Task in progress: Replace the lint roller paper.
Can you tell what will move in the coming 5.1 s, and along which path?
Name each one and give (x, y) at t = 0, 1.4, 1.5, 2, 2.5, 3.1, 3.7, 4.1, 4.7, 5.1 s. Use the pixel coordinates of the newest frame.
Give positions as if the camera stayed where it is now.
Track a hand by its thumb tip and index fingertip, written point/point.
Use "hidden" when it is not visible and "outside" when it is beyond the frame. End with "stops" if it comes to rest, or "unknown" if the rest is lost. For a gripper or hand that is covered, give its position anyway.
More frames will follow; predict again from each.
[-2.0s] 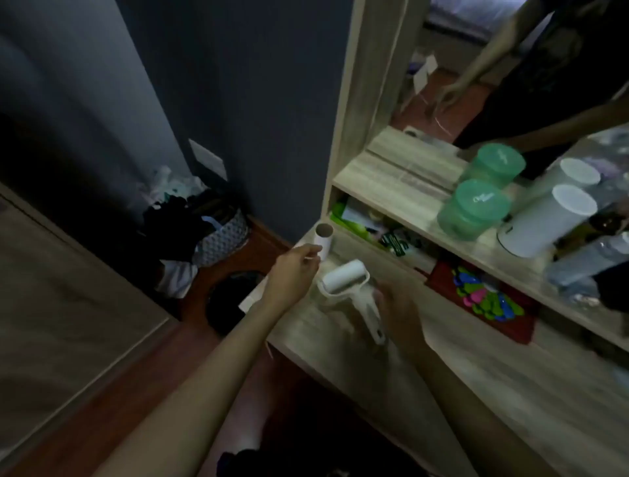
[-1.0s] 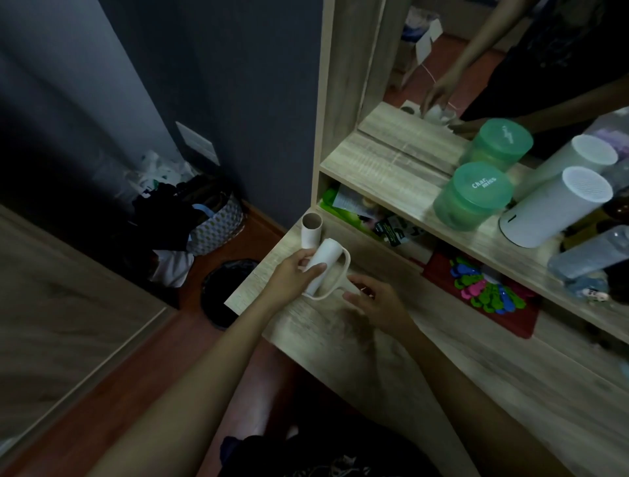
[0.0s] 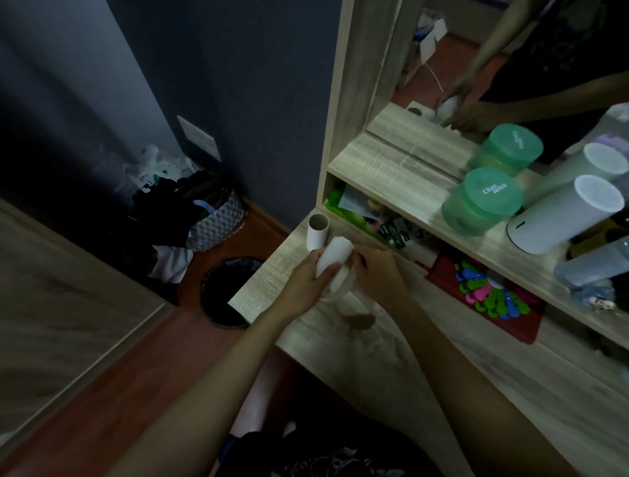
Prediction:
white lint roller handle: (345, 289) (348, 279) (346, 281) (346, 291) (344, 288) (346, 291) (350, 299) (354, 309) (365, 313) (363, 307)
used white lint roll: (332, 261) (326, 257) (326, 259) (328, 267) (326, 261) (329, 263) (327, 255) (315, 264) (293, 275) (296, 276)
left hand: (337, 262)/(332, 249) (335, 270)/(337, 244) (332, 271)/(336, 247) (336, 278)/(342, 252) (338, 271)/(338, 247) (341, 271)/(341, 249) (333, 260)/(333, 242) (322, 251)/(321, 240) (295, 258)/(291, 254) (301, 260)/(298, 257)
right hand: (353, 254)/(350, 259) (342, 254)/(345, 247) (342, 257)/(347, 246) (341, 265)/(353, 257) (339, 257)/(346, 252) (343, 259)/(349, 258) (347, 257)/(347, 260) (352, 264)/(348, 261) (351, 261)/(347, 273) (359, 273)/(354, 269)

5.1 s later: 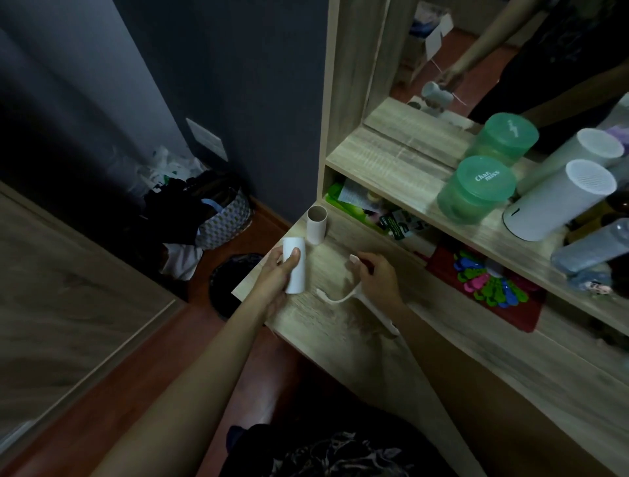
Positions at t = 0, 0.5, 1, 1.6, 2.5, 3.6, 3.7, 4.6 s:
white lint roller handle: (360, 295) (357, 291) (373, 294) stops
used white lint roll: (294, 265) (294, 265) (303, 267) (305, 254) (303, 261) (307, 263) (307, 261) (287, 259)
left hand: (299, 250)/(297, 247) (299, 249)/(292, 248) (304, 256)/(300, 232) (297, 243)/(291, 233) (289, 254)/(294, 244) (297, 252)/(302, 243) (296, 251)/(301, 242) (273, 254)/(273, 245)
right hand: (357, 263)/(353, 259) (345, 309)/(341, 298) (353, 305)/(354, 291) (316, 272)/(322, 260) (318, 277)/(330, 257) (322, 280)/(338, 266) (323, 278)/(339, 263) (326, 270)/(334, 268)

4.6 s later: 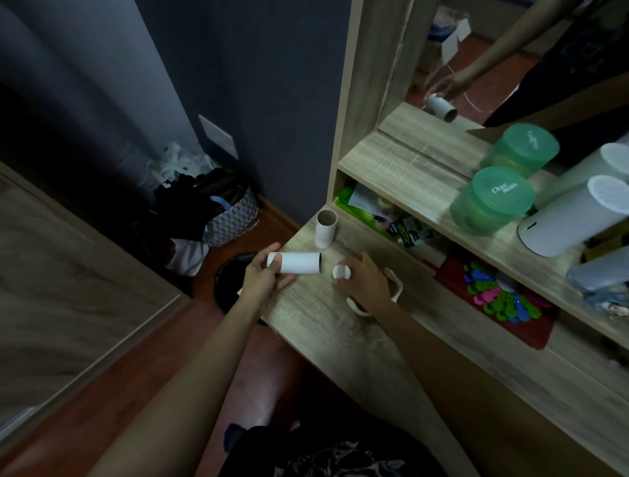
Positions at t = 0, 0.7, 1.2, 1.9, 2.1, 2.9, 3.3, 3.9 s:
used white lint roll: (295, 263) (312, 261) (337, 261) (344, 262) (343, 265) (346, 259) (357, 257) (358, 253)
round white end cap: hidden hidden (312, 260) (317, 261) (317, 264) (313, 256) (308, 256) (314, 276)
left hand: (281, 256)/(282, 247) (294, 256)/(295, 241) (321, 270)/(313, 252) (325, 274)/(314, 258) (328, 277)/(316, 259) (323, 269)/(307, 256) (308, 261)/(301, 260) (311, 276)/(304, 272)
right hand: (334, 275)/(341, 273) (331, 264)/(330, 255) (354, 257)/(347, 257) (358, 260)/(351, 256) (359, 263)/(352, 258) (360, 258)/(355, 254) (371, 256)/(369, 252) (370, 252)/(370, 247)

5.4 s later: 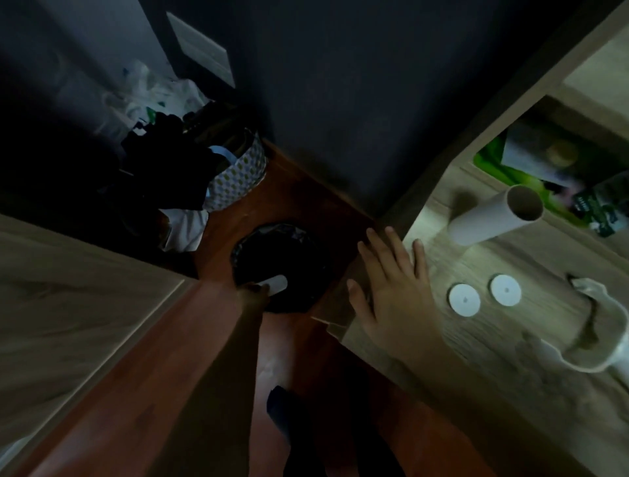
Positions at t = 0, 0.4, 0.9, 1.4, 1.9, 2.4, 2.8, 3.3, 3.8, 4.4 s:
new white lint roll: (494, 216) (494, 216) (494, 216) (494, 216) (499, 213) (487, 230) (464, 261) (487, 241) (500, 250) (517, 259)
round white end cap: (505, 290) (505, 290) (505, 290) (505, 290) (505, 290) (503, 289) (501, 282) (601, 228) (590, 249) (577, 252)
right hand: (352, 278)/(363, 245) (352, 280)/(363, 245) (358, 279)/(366, 244) (446, 305)/(438, 258) (588, 304)/(570, 262) (528, 308)/(514, 279) (514, 303)/(510, 286) outside outside outside/(601, 240)

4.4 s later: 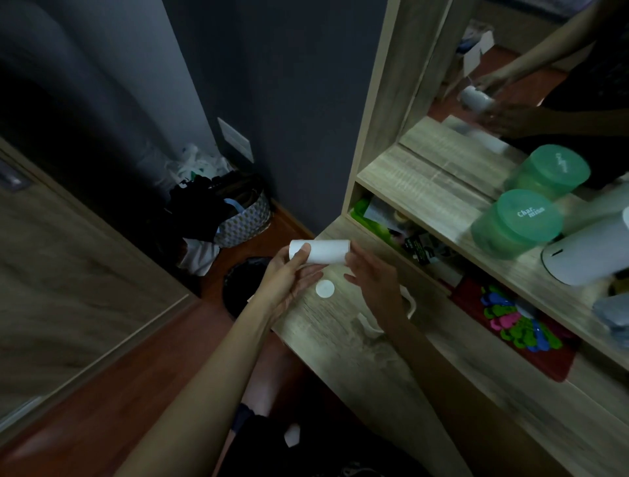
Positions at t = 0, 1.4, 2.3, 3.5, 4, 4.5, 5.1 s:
white lint roller handle: (393, 322) (393, 322) (393, 322) (405, 326) (398, 320) (396, 319) (394, 296)
new white lint roll: (319, 252) (351, 261) (347, 264) (347, 280) (345, 274) (347, 271) (359, 264)
round white end cap: (324, 288) (319, 255) (320, 262) hidden hidden hidden hidden
left hand: (309, 246)/(310, 246) (319, 256)/(317, 246) (321, 258)/(324, 252) (346, 287)/(342, 282) (346, 282)/(342, 278) (347, 279)/(344, 278) (359, 266)/(358, 273)
right hand: (348, 257)/(350, 244) (372, 267)/(375, 256) (368, 273)/(371, 261) (387, 326)/(409, 297) (393, 312)/(401, 302) (405, 289)/(401, 303) (406, 259)/(397, 256)

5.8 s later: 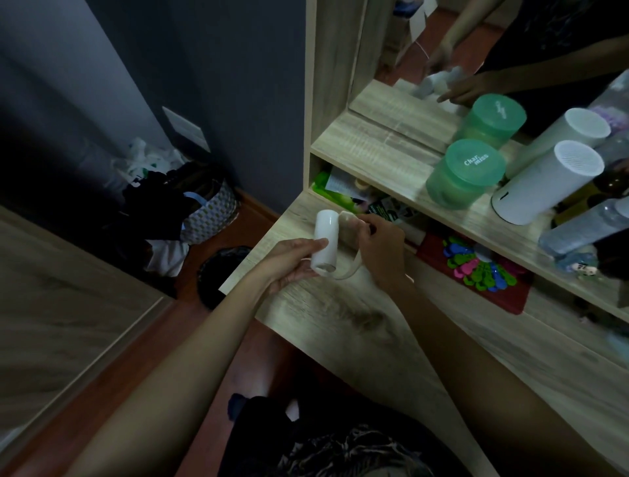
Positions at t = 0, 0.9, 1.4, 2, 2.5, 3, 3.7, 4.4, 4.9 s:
white lint roller handle: (357, 262) (353, 262) (354, 262) (352, 263) (353, 265) (348, 264) stops
new white lint roll: (325, 241) (324, 238) (319, 244) (325, 246) (322, 248) (320, 253) (311, 248) stops
left hand: (325, 242)/(325, 248) (332, 239)/(316, 215) (326, 238)/(313, 221) (331, 241)/(318, 223) (327, 243)/(321, 226) (324, 243)/(324, 241) (314, 240)/(311, 231) stops
right hand: (361, 220)/(358, 215) (349, 218)/(347, 218) (348, 215)/(345, 216) (348, 216)/(345, 216) (347, 217)/(344, 215) (339, 217)/(335, 217) (336, 211)/(334, 207) stops

